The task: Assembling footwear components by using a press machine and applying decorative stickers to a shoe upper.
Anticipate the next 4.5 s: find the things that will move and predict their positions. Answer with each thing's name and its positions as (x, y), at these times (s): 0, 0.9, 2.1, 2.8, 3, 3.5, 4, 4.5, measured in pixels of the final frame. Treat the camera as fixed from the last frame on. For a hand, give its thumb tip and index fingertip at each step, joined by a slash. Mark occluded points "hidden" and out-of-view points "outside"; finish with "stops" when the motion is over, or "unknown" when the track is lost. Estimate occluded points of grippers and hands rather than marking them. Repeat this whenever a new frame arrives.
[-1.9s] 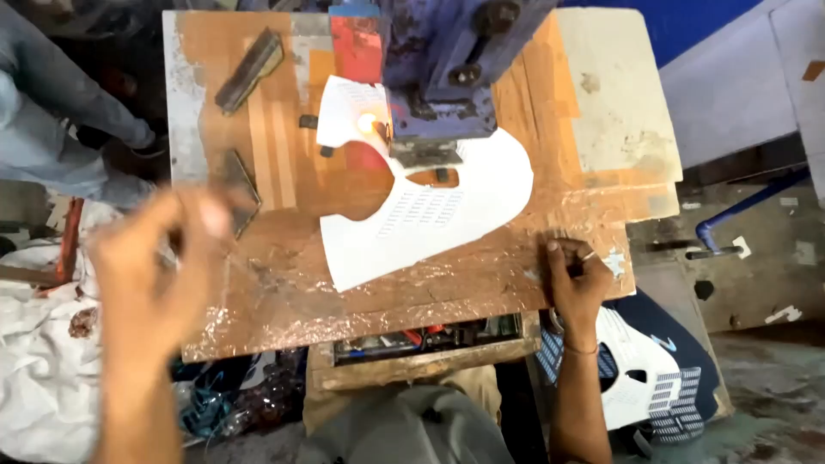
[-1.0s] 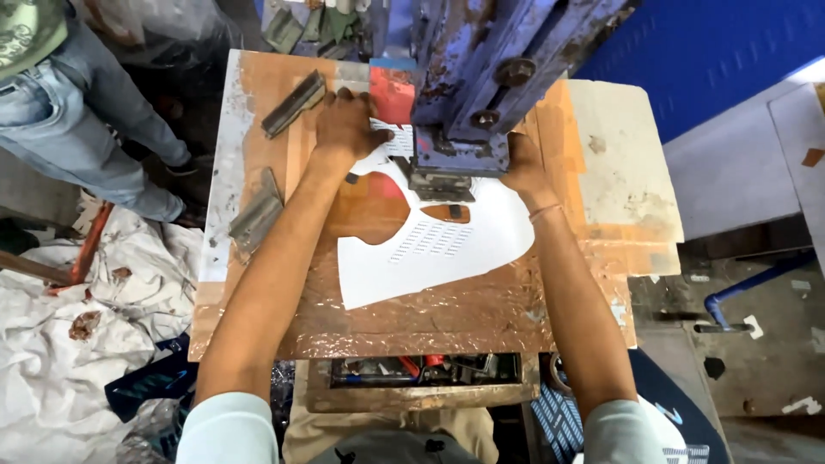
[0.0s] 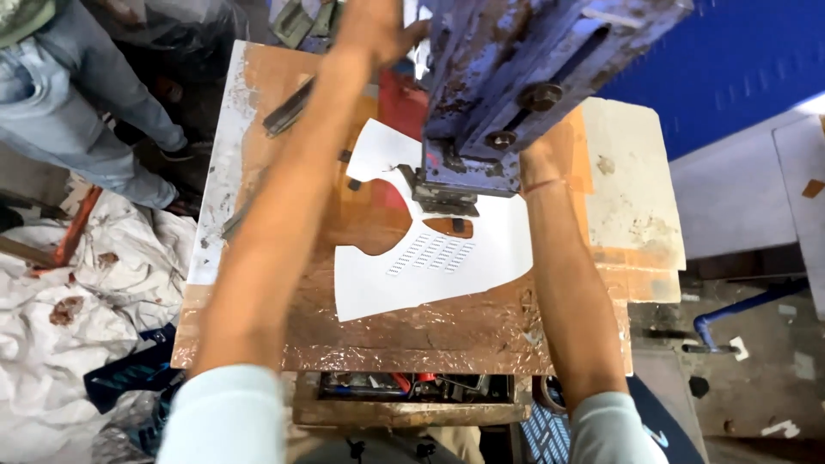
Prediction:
V-shaped striped sticker sheet with lettering: (466, 172) (537, 211) stops
right hand: (526, 111)/(525, 101) (489, 326)/(490, 298) (541, 160)/(528, 154) outside outside (564, 255)/(558, 273) (538, 380)/(531, 386) (535, 378)/(531, 381)

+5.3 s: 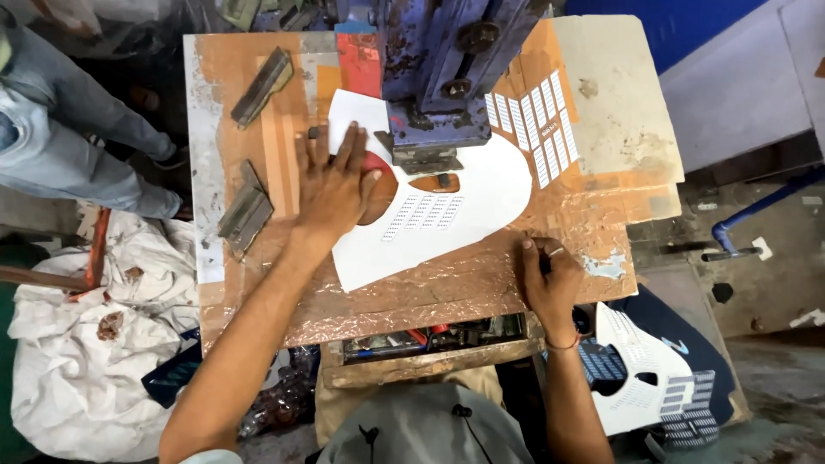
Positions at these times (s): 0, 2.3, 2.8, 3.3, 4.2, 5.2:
white shoe upper with dashed print: (446, 206) (446, 206) (439, 221) (436, 227) (432, 219) (433, 268)
left hand: (377, 173)/(361, 131) (367, 161)/(366, 123) (360, 146)/(324, 105) (353, 153)/(317, 108) (355, 144)/(336, 112) (352, 191)/(333, 154)
right hand: (531, 241)/(532, 245) (557, 230)/(556, 227) (488, 177)/(503, 148) (469, 180)/(491, 146) (455, 164)/(481, 145) (473, 213)/(471, 198)

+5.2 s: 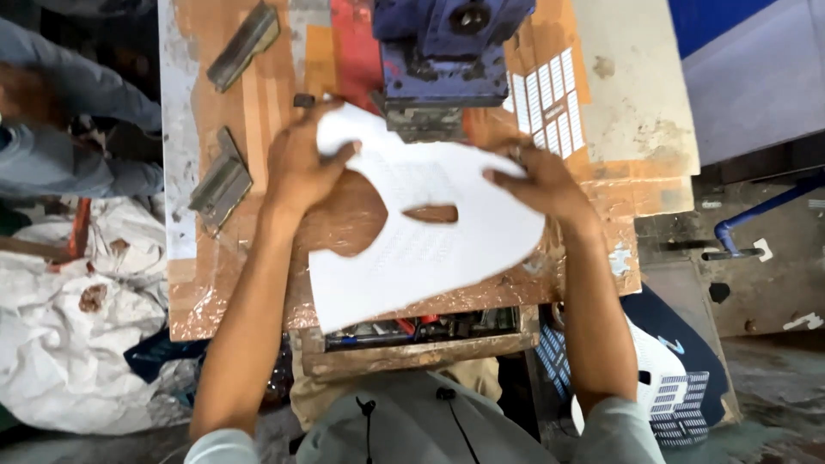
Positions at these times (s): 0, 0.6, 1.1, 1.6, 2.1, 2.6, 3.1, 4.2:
white shoe upper with dashed print: (438, 235) (419, 299) (415, 297) (425, 293) (418, 300) (423, 302) (414, 259) (358, 210)
left hand: (356, 146)/(336, 102) (383, 258)/(369, 210) (381, 254)/(384, 221) (384, 252)/(385, 219) (390, 250)/(394, 213) (396, 248)/(398, 209) (374, 245)/(357, 231) (302, 250)/(311, 247)
right hand: (486, 175)/(484, 160) (412, 229)/(403, 216) (401, 229)/(405, 224) (463, 339)/(459, 335) (419, 236)/(417, 230) (462, 328)/(468, 323) (485, 259)/(516, 216) (420, 271)/(487, 203)

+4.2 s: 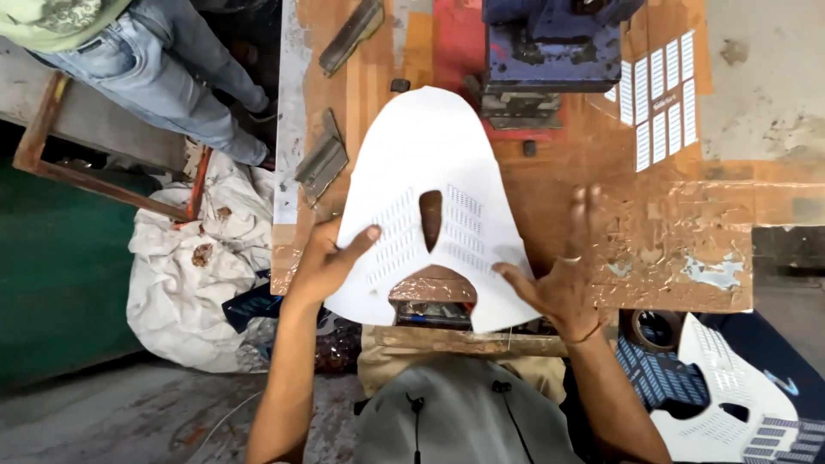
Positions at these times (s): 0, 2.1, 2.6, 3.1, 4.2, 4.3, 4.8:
white shoe upper with scorch mark: (735, 393) (743, 417) (788, 453) outside (411, 227) (418, 227) (431, 233)
clear sticker film with dashed white strips: (776, 438) outside outside outside (359, 162) (358, 161) (382, 163)
right hand: (494, 267)/(579, 204) (737, 442)/outside outside outside (581, 320)/(580, 309) (562, 331)/(559, 317) (520, 320)/(529, 324)

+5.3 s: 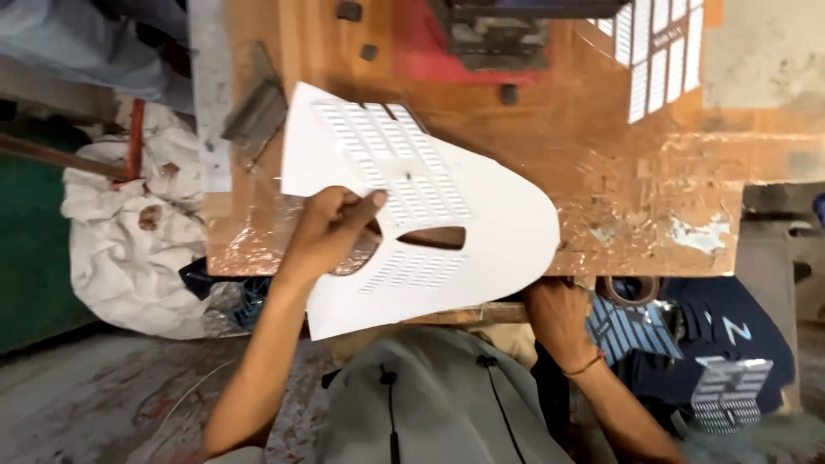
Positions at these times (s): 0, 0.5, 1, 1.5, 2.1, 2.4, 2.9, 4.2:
left hand: (379, 195)/(372, 214) (389, 210)/(359, 226) (373, 150)/(360, 108) (394, 165)/(386, 151) (403, 174)/(397, 130) (408, 163)/(399, 120) (412, 164)/(398, 124) (386, 175)/(382, 134)
right hand: (534, 285)/(533, 276) (536, 293)/(538, 287) (464, 244)/(447, 239) (403, 234)/(400, 210) (438, 202)/(432, 182) (424, 194)/(416, 180) (419, 195)/(408, 186) (423, 204)/(406, 191)

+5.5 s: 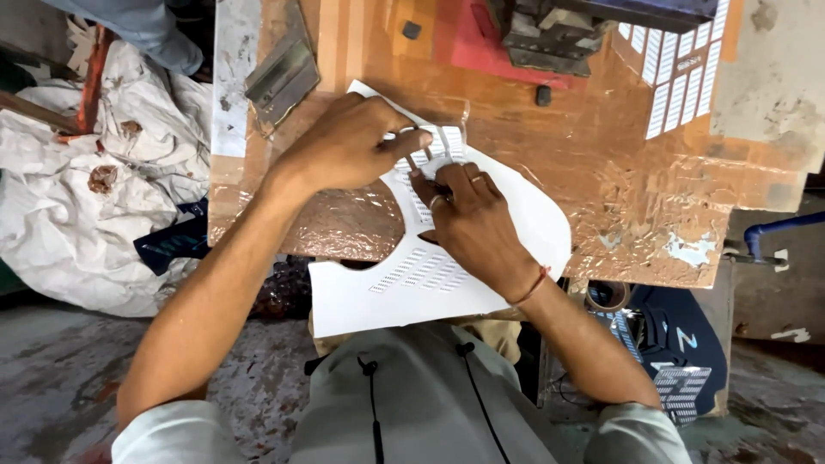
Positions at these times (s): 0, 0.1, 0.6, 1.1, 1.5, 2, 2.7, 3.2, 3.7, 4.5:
left hand: (428, 141)/(408, 147) (423, 141)/(415, 138) (416, 154)/(413, 146) (410, 152)/(406, 132) (413, 152)/(409, 132) (412, 155)/(408, 136) (410, 150)/(408, 135) (419, 152)/(407, 142) (422, 155)/(409, 144) (429, 150)/(412, 135)
right hand: (425, 224)/(420, 179) (426, 231)/(419, 179) (417, 232)/(432, 190) (442, 179)/(443, 166) (428, 181)/(421, 172) (428, 184)/(417, 174) (431, 199)/(429, 179) (430, 187)/(422, 175) (410, 224)/(416, 180) (437, 185)/(434, 174)

